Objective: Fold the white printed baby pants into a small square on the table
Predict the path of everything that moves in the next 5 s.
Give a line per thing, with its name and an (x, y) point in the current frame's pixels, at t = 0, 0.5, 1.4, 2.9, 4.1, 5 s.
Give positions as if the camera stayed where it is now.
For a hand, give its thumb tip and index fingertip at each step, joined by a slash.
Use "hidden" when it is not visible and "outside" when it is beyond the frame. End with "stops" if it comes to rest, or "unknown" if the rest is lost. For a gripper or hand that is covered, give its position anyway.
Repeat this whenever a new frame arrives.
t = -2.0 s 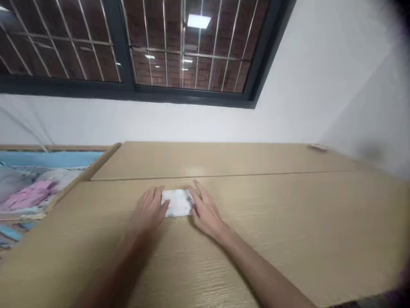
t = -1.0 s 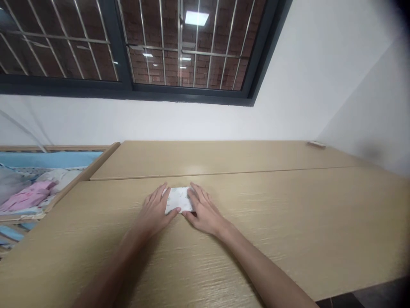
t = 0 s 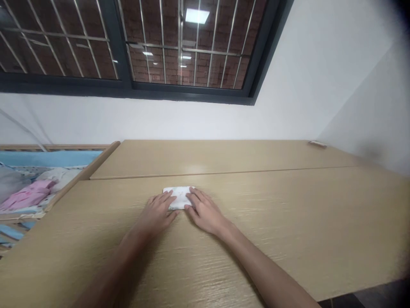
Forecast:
white printed baby pants: (179, 198) (180, 197) (184, 195) (178, 202) (183, 206) hidden
left hand: (176, 208)/(176, 198) (173, 204)/(176, 199) (175, 194)/(177, 193) (194, 231)/(193, 219) (177, 205)/(168, 210) unknown
right hand: (187, 205)/(186, 195) (189, 207)/(185, 195) (191, 195)/(198, 177) (183, 201)/(177, 189) (192, 196)/(191, 192) outside

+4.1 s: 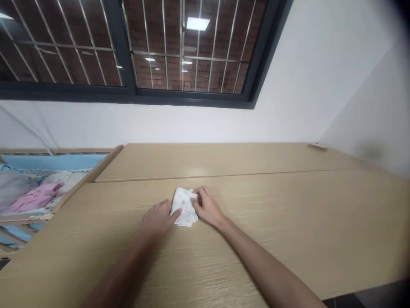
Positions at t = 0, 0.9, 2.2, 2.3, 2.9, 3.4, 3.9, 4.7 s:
white printed baby pants: (184, 207) outside outside (184, 275) (185, 239) (185, 226) stops
right hand: (194, 197)/(192, 193) outside (217, 220)/(208, 217) (209, 207)/(202, 204) (201, 184)/(198, 185) (202, 180)/(198, 179) stops

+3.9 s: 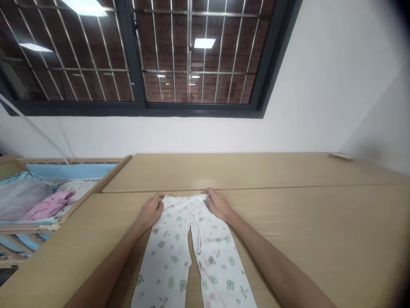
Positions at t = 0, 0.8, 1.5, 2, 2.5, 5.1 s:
white printed baby pants: (190, 246) (189, 247) (189, 249) (189, 250) (189, 250) (190, 255)
left hand: (160, 202)/(164, 196) (161, 202)/(164, 197) (161, 201)/(164, 198) (162, 201)/(165, 197) (162, 202)/(165, 197) outside

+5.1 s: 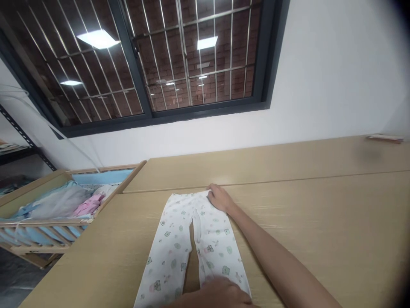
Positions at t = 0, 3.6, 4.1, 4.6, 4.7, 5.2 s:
white printed baby pants: (192, 244) (191, 252) (186, 256) (175, 264) (177, 251) (192, 230)
right hand: (211, 192)/(207, 190) (181, 201)/(179, 191) unknown

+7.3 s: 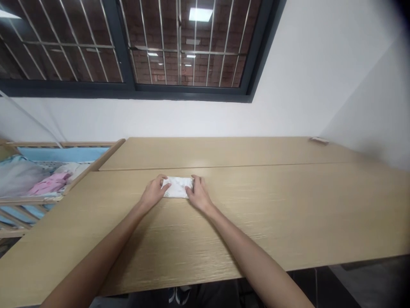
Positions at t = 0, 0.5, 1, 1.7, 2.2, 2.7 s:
left hand: (169, 181)/(166, 177) (179, 196)/(180, 181) (181, 199)/(174, 178) (173, 194)/(170, 184) (184, 212)/(185, 206) (171, 191)/(164, 195)
right hand: (188, 186)/(191, 175) (176, 191)/(175, 178) (183, 197)/(180, 178) (185, 176)/(190, 171) (173, 195)/(165, 188) (182, 184)/(182, 176)

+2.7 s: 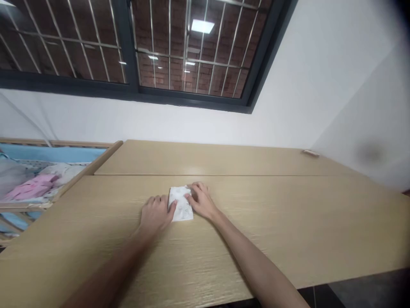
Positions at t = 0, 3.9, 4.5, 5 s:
white printed baby pants: (181, 204) (176, 235) (180, 216) (179, 217)
left hand: (174, 202)/(166, 206) (149, 194)/(151, 195) (166, 181)/(164, 177) unknown

